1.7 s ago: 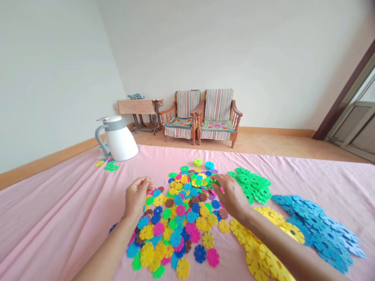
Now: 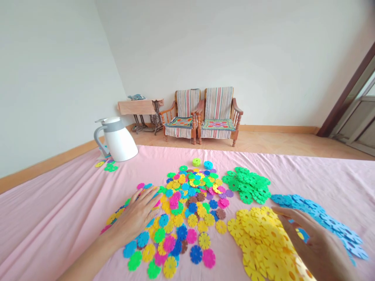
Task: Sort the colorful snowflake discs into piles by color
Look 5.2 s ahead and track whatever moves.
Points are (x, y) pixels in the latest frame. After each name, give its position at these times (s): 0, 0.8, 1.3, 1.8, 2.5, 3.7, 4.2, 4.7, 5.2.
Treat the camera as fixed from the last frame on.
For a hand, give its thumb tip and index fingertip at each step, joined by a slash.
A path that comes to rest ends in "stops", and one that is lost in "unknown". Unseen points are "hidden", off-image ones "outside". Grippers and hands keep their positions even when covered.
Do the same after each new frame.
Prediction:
green snowflake disc: hidden hidden (221, 210) (257, 186) hidden hidden hidden hidden hidden
pile of mixed-color snowflake discs: (168, 219) (167, 216) (165, 213) (165, 214) (164, 218) (163, 215) stops
left hand: (159, 211)/(165, 197) (178, 198)/(181, 202) (205, 208)/(208, 211) (220, 255)/(219, 224) (167, 212)/(171, 212) (182, 205)/(189, 192) (179, 201)/(184, 189) (173, 219)/(183, 217) (180, 205)/(186, 194)
right hand: (282, 220)/(274, 212) (259, 223)/(250, 217) (225, 209)/(226, 215) (252, 185)/(249, 181) (275, 221)/(268, 207) (273, 228)/(267, 217) (276, 227)/(269, 213) (276, 228)/(269, 214) (275, 228)/(269, 217)

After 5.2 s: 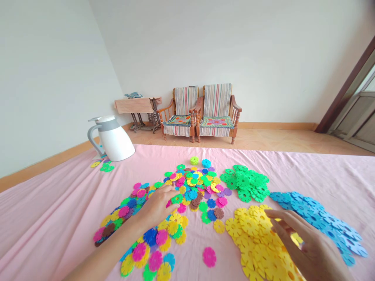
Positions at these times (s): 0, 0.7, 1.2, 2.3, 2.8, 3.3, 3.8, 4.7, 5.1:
green snowflake disc: (176, 199) (216, 222) (256, 188) hidden hidden hidden hidden hidden hidden
small green snowflake disc: hidden hidden hidden hidden (171, 203) (185, 218) hidden hidden hidden
left hand: (177, 205)/(183, 194) (210, 218)/(214, 220) (186, 234)/(192, 230) (154, 211)/(161, 206) (178, 204)/(183, 203) (193, 222)/(200, 212) (189, 211)/(197, 199) (189, 206)/(195, 191) (177, 218)/(182, 222)
right hand: (274, 227)/(267, 215) (222, 219)/(222, 225) (253, 184)/(250, 181) (282, 217)/(276, 208) (254, 217)/(248, 217) (237, 216)/(232, 216) (274, 221)/(266, 216) (280, 225)/(272, 219) (278, 225)/(272, 220)

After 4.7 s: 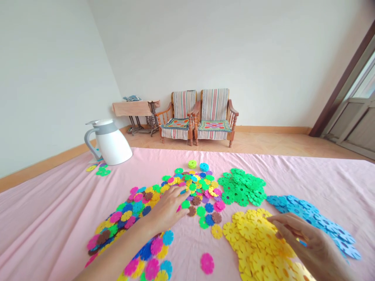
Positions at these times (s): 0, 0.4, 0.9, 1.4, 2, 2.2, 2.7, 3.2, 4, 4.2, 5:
yellow snowflake disc: hidden (195, 199) (198, 197) (241, 230) hidden hidden hidden hidden hidden hidden hidden
yellow snowflake disc: hidden hidden hidden hidden hidden hidden hidden (176, 206) (235, 263) hidden hidden
left hand: (187, 211)/(193, 195) (175, 224)/(180, 227) (198, 202)/(201, 206) (244, 233)/(250, 225) (178, 232)/(178, 244) (172, 192)/(179, 186) (171, 197)/(177, 196) (177, 208)/(180, 207) (223, 250)/(233, 258) (224, 239)/(236, 239) unknown

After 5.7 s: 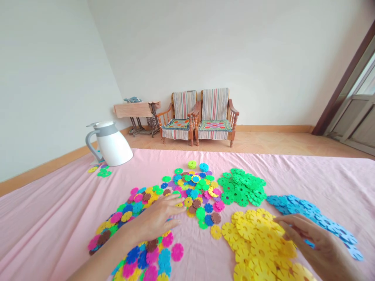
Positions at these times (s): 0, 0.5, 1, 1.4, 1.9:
left hand: (181, 223)/(189, 212) (193, 212)/(200, 194) (180, 216)/(176, 224) (188, 224)/(200, 210) (182, 208)/(187, 211)
right hand: (283, 230)/(276, 225) (284, 230)/(278, 224) (283, 231)/(277, 226) (283, 230)/(277, 225) (275, 230)/(269, 224)

